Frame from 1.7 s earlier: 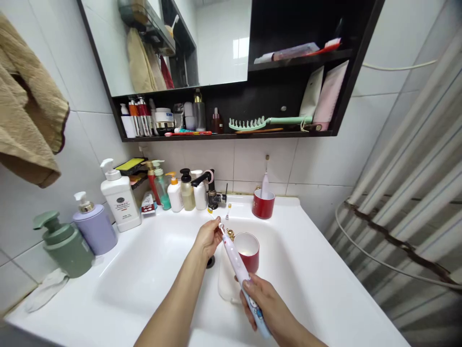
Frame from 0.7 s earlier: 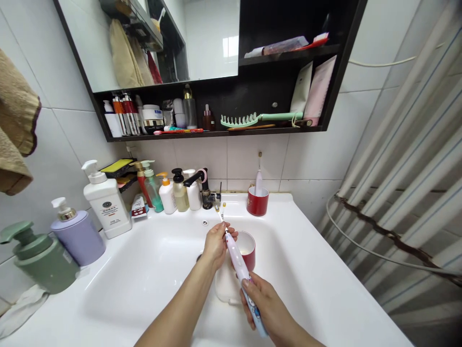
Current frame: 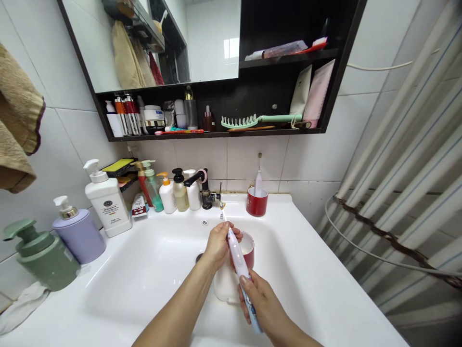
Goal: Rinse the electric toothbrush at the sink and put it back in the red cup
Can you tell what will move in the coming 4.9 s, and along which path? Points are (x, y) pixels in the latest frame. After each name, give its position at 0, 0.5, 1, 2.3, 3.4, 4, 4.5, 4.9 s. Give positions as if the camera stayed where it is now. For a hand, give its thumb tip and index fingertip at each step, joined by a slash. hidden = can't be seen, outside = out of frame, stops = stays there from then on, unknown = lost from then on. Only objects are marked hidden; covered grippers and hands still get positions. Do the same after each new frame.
pink and blue electric toothbrush with cartoon print: (243, 275) (240, 272) (242, 273) (279, 212) (282, 185) stops
pink and blue electric toothbrush: (258, 184) (258, 184) (258, 184) (258, 184) (260, 187) (242, 231) (252, 241) (242, 284)
red cup with gold ornament: (246, 252) (246, 252) (246, 252) (279, 241) (283, 211) stops
red cup with gold ornament: (256, 201) (256, 201) (256, 201) (256, 201) (259, 209) (247, 261) (240, 255) (243, 250)
white toothbrush head: (224, 213) (222, 213) (224, 212) (282, 175) (282, 163) stops
white toothbrush head: (259, 160) (259, 160) (259, 160) (259, 160) (261, 163) (241, 199) (243, 184) (216, 221)
left hand: (230, 221)/(232, 226) (228, 222)/(231, 227) (231, 222)/(234, 228) (278, 243)/(283, 244) (260, 209)/(261, 207) (244, 263)/(249, 264) (228, 236)/(231, 233) (222, 229)/(224, 232)
right hand: (240, 273)/(242, 288) (238, 271)/(239, 284) (239, 270)/(237, 279) (280, 216)/(275, 213) (287, 192)/(285, 187) (239, 229)/(239, 227) (247, 227)/(244, 225) (230, 268)/(228, 271)

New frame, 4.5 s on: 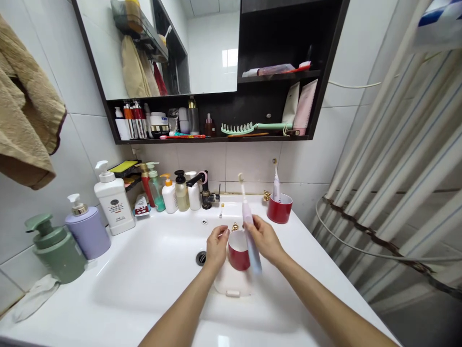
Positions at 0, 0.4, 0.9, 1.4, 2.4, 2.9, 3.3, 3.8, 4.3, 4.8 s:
pink and blue electric toothbrush: (250, 234) (240, 271) (230, 262) (227, 254) (228, 263) (226, 261) (237, 254) (240, 242) (240, 247) (232, 262)
white toothbrush head: (222, 208) (222, 208) (222, 208) (222, 208) (222, 208) (222, 208) (222, 208) (224, 206) (226, 204) (211, 210)
white toothbrush head: (242, 184) (218, 217) (207, 217) (204, 216) (204, 219) (201, 218) (224, 205) (234, 203) (231, 207) (231, 207)
left hand: (229, 231)/(230, 228) (223, 224)/(224, 227) (213, 222)/(214, 225) (210, 223)/(211, 223) (208, 223)/(210, 224) (202, 223)/(204, 224) (229, 211)/(229, 214) (233, 208)/(231, 207) (224, 212)/(223, 213) (214, 217)/(215, 220)
right hand: (245, 221)/(242, 221) (230, 258)/(228, 261) (228, 260)/(226, 265) (227, 259)/(227, 264) (226, 258)/(227, 267) (228, 266)/(228, 273) (234, 250)/(232, 259) (237, 246)/(233, 254) (237, 248)/(233, 253) (229, 257)/(228, 265)

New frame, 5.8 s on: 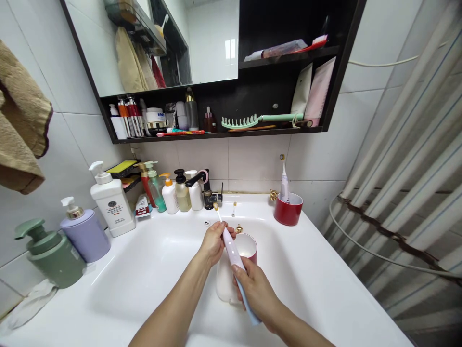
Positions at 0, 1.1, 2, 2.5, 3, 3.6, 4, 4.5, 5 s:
pink and blue electric toothbrush with cartoon print: (284, 188) (284, 188) (284, 188) (284, 188) (284, 188) (284, 188) (292, 218) (257, 237) (224, 216)
pink and blue electric toothbrush: (239, 270) (248, 227) (256, 187) stops
red cup with gold ornament: (287, 209) (287, 209) (287, 209) (287, 209) (287, 209) (287, 210) (277, 241) (242, 252) (244, 249)
red cup with gold ornament: (247, 250) (247, 264) (258, 208) (256, 204) stops
white toothbrush head: (283, 162) (283, 162) (283, 162) (283, 162) (283, 162) (283, 162) (298, 180) (260, 203) (189, 178)
white toothbrush head: (219, 213) (252, 181) (255, 163) stops
left hand: (227, 222)/(227, 226) (240, 261)/(244, 252) (258, 206)/(262, 206) (254, 198)/(245, 179) (249, 191)/(257, 197) (249, 212)/(255, 232) (275, 220)/(265, 212) (274, 234)/(269, 226) (228, 205)/(223, 208)
right hand: (234, 264)/(231, 268) (246, 217)/(244, 218) (264, 199)/(265, 196) (270, 199)/(277, 185) (280, 195)/(268, 198) (294, 202)/(295, 200) (286, 249)/(286, 241) (253, 265)/(254, 256) (261, 261)/(257, 254)

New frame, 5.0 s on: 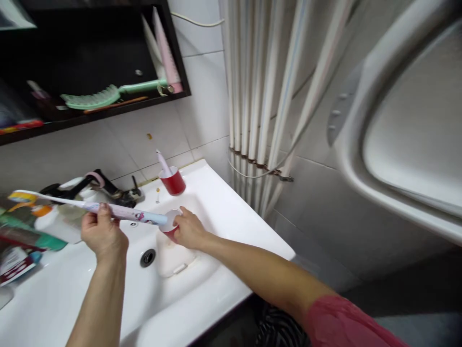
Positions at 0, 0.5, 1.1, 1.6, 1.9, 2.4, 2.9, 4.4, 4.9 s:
pink and blue electric toothbrush with cartoon print: (124, 213) (155, 243) (151, 250) (152, 246) (152, 247) (153, 247) (154, 237) (155, 255) (154, 254)
red cup with gold ornament: (170, 227) (156, 228) stops
white toothbrush head: (40, 197) (115, 207) (113, 214) (116, 215) (116, 217) (122, 216) (146, 194) (136, 202) (136, 202)
white toothbrush head: (157, 195) (157, 195) (157, 195) (157, 195) (157, 195) (157, 195) (157, 195) (123, 214) (126, 212)
left hand: (108, 203)/(105, 208) (127, 215)/(134, 214) (129, 219)/(129, 219) (127, 220)/(127, 221) (127, 222)/(127, 222) (130, 220)/(130, 221) (147, 199)/(141, 201) (127, 218)/(126, 222) (130, 216)/(134, 220)
right hand: (176, 229)/(173, 225) (152, 242)/(153, 248) (143, 252)/(151, 257) (148, 252)/(154, 256) (147, 252)/(155, 257) (150, 250)/(154, 256) (155, 245)/(152, 245) (146, 253)/(152, 260) (146, 253)/(151, 260)

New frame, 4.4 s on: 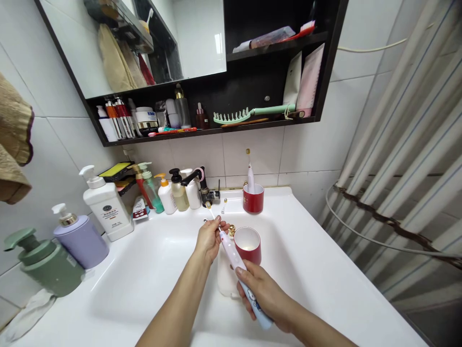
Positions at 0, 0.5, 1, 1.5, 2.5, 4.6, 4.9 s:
pink and blue electric toothbrush with cartoon print: (242, 273) (242, 271) (244, 271) (245, 249) (241, 211) (276, 177) (274, 181)
red cup with gold ornament: (248, 247) (248, 247) (248, 247) (248, 247) (257, 254) (288, 209) (275, 201)
white toothbrush head: (212, 211) (215, 210) (218, 210) (240, 187) (243, 183) (277, 154) (274, 156)
left hand: (220, 218)/(219, 221) (224, 218)/(226, 223) (227, 218)/(229, 226) (237, 219)/(236, 219) (271, 255)/(263, 252) unknown
right hand: (236, 265)/(236, 275) (236, 265)/(236, 275) (237, 261)/(236, 271) (244, 229)/(239, 233) (258, 221)/(257, 225) (300, 186)/(300, 177) (262, 216)/(257, 212)

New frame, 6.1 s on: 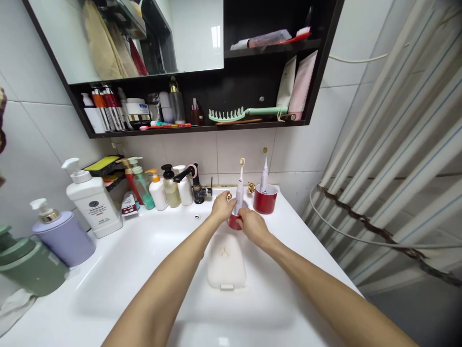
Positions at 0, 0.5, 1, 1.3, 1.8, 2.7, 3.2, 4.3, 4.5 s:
pink and blue electric toothbrush: (239, 198) (222, 218) (234, 257) (231, 261) (227, 261) (232, 248) (233, 248) (229, 266) (230, 266)
red cup with gold ornament: (235, 220) (229, 243) (235, 239) stops
white toothbrush head: (216, 201) (216, 201) (216, 201) (216, 201) (216, 201) (216, 201) (213, 197) (206, 208) (206, 209)
white toothbrush head: (242, 168) (201, 180) (208, 203) (204, 208) (201, 210) (227, 199) (223, 202) stops
left hand: (235, 202)/(231, 193) (215, 199)/(214, 195) (218, 217)/(219, 219) (211, 218)/(212, 218) (209, 220)/(210, 219) (225, 204)/(225, 203) (215, 205)/(214, 205) (211, 215)/(213, 219) (214, 215)/(215, 220)
right hand: (240, 220)/(238, 221) (238, 249)/(233, 253) (228, 256)/(226, 259) (225, 256)/(228, 265) (224, 258)/(227, 269) (233, 248)/(227, 251) (233, 248)/(230, 254) (224, 258)/(224, 270) (224, 258)/(226, 271)

